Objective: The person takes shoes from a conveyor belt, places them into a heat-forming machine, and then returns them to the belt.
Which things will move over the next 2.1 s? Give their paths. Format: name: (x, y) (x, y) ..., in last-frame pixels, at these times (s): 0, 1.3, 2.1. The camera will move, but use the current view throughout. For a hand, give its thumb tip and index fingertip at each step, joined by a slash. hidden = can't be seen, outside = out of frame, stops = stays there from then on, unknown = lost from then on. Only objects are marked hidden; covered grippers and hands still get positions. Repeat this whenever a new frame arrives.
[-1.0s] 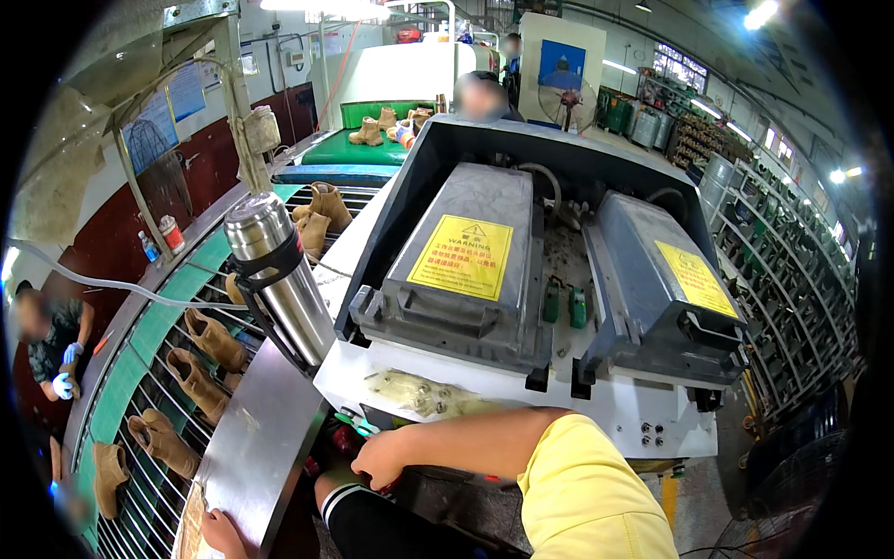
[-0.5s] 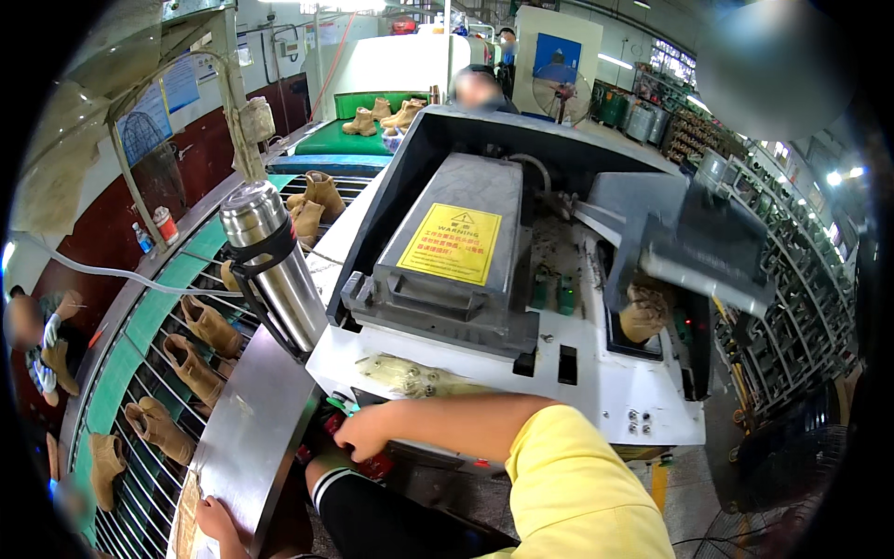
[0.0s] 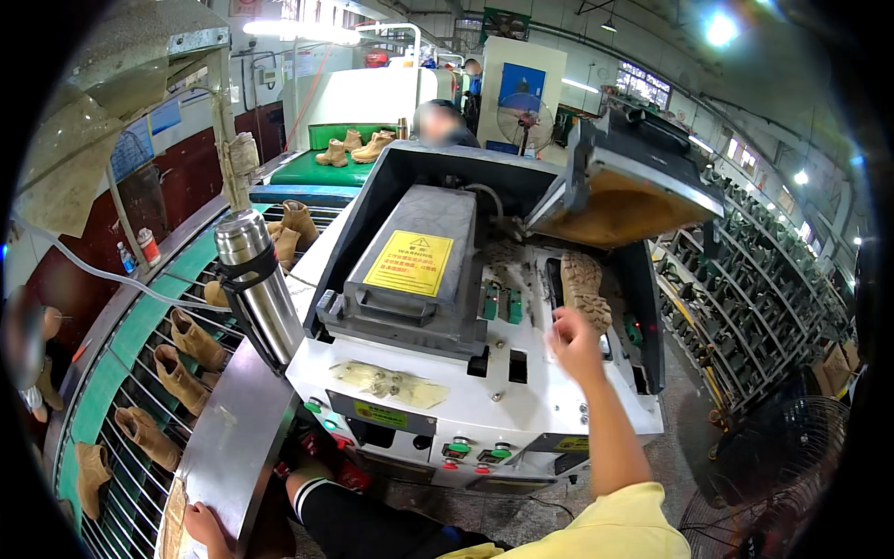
tan suede boot: (584, 291) (456, 439) (120, 482)
left hand: (195, 505)/(200, 514) (354, 542)/(325, 497) (127, 484)/(119, 481)
right hand: (547, 336)/(555, 317) (493, 460)/(479, 404) (312, 546)/(299, 527)

